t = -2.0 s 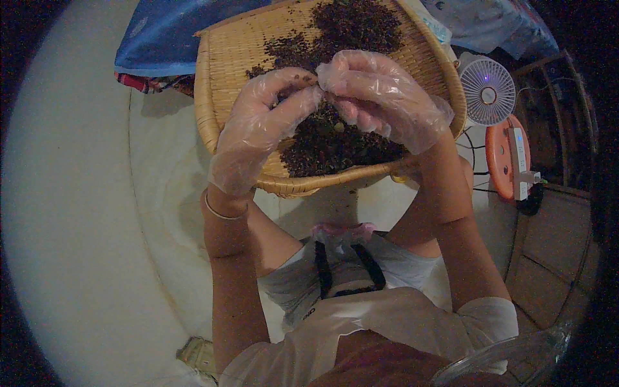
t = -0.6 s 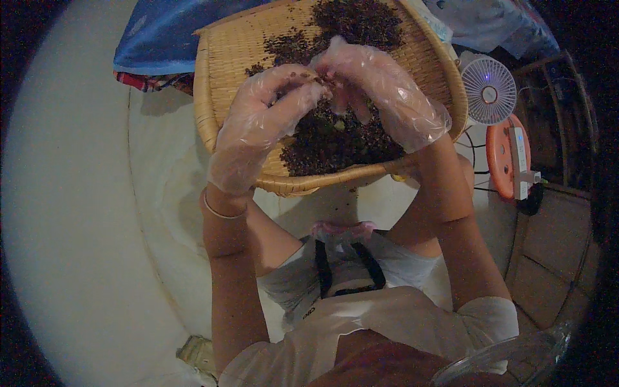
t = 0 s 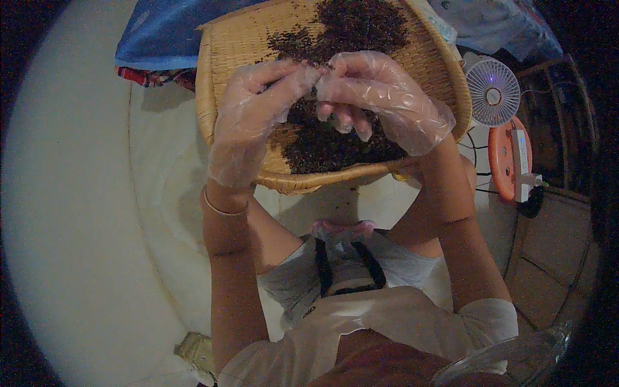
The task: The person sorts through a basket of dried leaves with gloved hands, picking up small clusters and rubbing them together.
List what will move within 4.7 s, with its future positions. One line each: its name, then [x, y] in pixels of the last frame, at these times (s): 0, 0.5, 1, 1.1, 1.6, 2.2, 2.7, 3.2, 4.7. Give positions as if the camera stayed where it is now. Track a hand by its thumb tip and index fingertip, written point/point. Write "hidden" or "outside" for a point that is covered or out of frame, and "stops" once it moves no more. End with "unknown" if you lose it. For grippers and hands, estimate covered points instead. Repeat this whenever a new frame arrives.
left hand: [307, 73]/[318, 77] [304, 72]/[315, 74] [305, 77]/[313, 74] [305, 75]/[311, 71] [314, 78]/[315, 74] [309, 78]/[316, 73] [309, 76]/[310, 70] [304, 88]/[309, 67] [312, 76]/[307, 73]
right hand: [331, 86]/[326, 99] [328, 91]/[328, 103] [330, 77]/[327, 98] [326, 80]/[324, 93] [321, 91]/[316, 91] [323, 102]/[322, 107] [324, 90]/[325, 88] [328, 82]/[330, 59] [331, 85]/[328, 61]

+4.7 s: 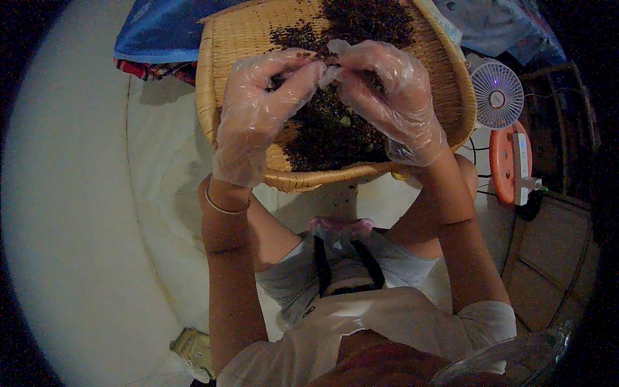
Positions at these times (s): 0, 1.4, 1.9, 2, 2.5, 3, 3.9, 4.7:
small cluster of dried leaves: [327, 59] [316, 54] [317, 61] [318, 58] [324, 54] [261, 82] [291, 83] [316, 57]
left hand: [320, 71]/[315, 68] [293, 51]/[301, 59] [299, 53]/[307, 58] [301, 54]/[308, 60] [308, 55]/[319, 57] [253, 40]/[301, 58] [263, 40]/[311, 47] [301, 59]/[311, 58]
right hand: [339, 81]/[338, 57] [353, 50]/[329, 61] [326, 89]/[314, 85] [327, 85]/[316, 86] [339, 71]/[327, 81] outside [346, 49]/[341, 28] [338, 76]/[323, 43]

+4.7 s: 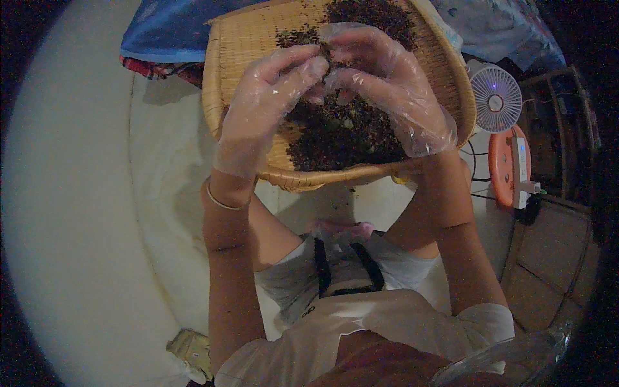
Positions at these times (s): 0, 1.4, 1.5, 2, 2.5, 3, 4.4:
small cluster of dried leaves: [326, 58] [341, 76] [343, 75] [341, 70] [336, 65] [340, 65] [339, 74]
left hand: [312, 60]/[320, 60] [326, 71]/[330, 73] [324, 70]/[330, 72] [324, 72]/[328, 64] [326, 75]/[327, 60] [320, 61]/[327, 62] [328, 73]/[330, 67]
right hand: [347, 77]/[333, 45] [360, 57]/[342, 65] [365, 51]/[344, 64] [361, 55]/[347, 59] [353, 62]/[347, 71] [351, 53]/[350, 75] [352, 70]/[345, 95]

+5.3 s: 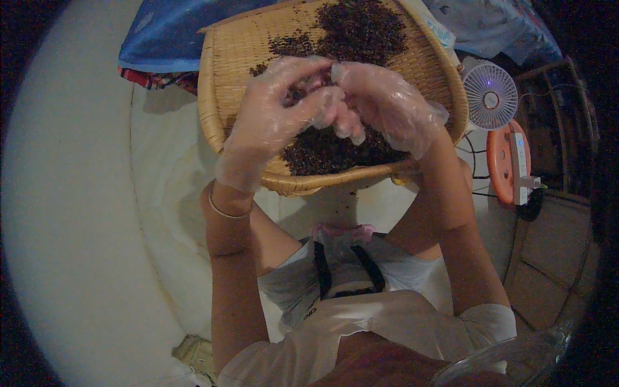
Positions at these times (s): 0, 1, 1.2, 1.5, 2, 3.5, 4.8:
left hand: [321, 81]/[321, 65] [275, 50]/[309, 48] [273, 57]/[307, 48] [295, 72]/[318, 53] [319, 86]/[323, 73] [320, 86]/[316, 74] [320, 76]/[318, 63]
right hand: [345, 70]/[323, 98] [337, 73]/[333, 78] [323, 89]/[325, 78] [320, 97]/[316, 77] [335, 75]/[326, 85] [337, 70]/[334, 78] [342, 70]/[338, 77]

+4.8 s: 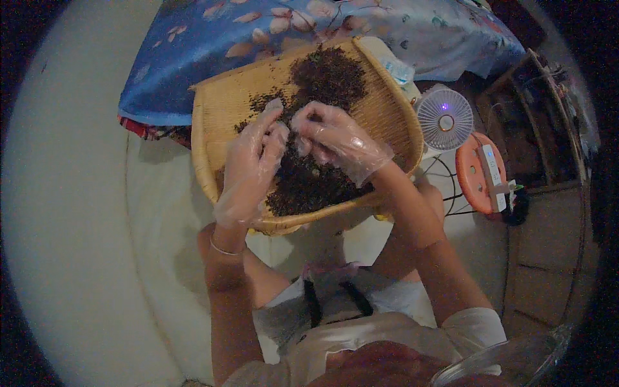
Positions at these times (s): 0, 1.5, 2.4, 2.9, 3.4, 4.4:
left hand: [281, 133]/[280, 120] [299, 144]/[299, 124] [274, 131]/[273, 134] [287, 118]/[302, 124] [313, 17]/[318, 23] [180, 85]/[208, 76]
right hand: [297, 125]/[297, 131] [298, 128]/[282, 133] [287, 135]/[285, 143] [302, 127]/[295, 113] [387, 71]/[372, 69] [265, 120]/[254, 109]

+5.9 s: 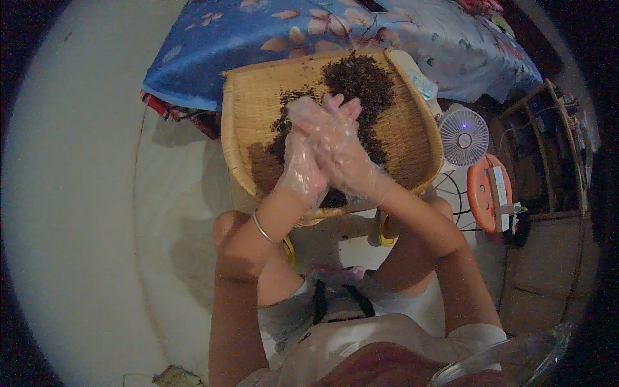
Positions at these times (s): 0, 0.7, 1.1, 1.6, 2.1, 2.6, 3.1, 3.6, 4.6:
small cluster of dried leaves: hidden hidden [329, 103] [317, 126] [323, 116] [343, 120] [340, 114] [340, 122] [330, 116]
left hand: [305, 104]/[331, 101] [297, 110]/[320, 98] [296, 109]/[319, 99] [305, 113]/[325, 103] [303, 106]/[315, 97] [290, 104]/[298, 101] [324, 116]/[327, 105] [328, 127]/[332, 110] [323, 122]/[316, 118]
right hand: [316, 136]/[304, 115] [308, 143]/[295, 126] [338, 116]/[335, 97] [335, 126]/[327, 114] [336, 115]/[327, 104] [365, 101]/[344, 103] [353, 117]/[340, 104] [350, 124]/[339, 111] [334, 127]/[329, 111]

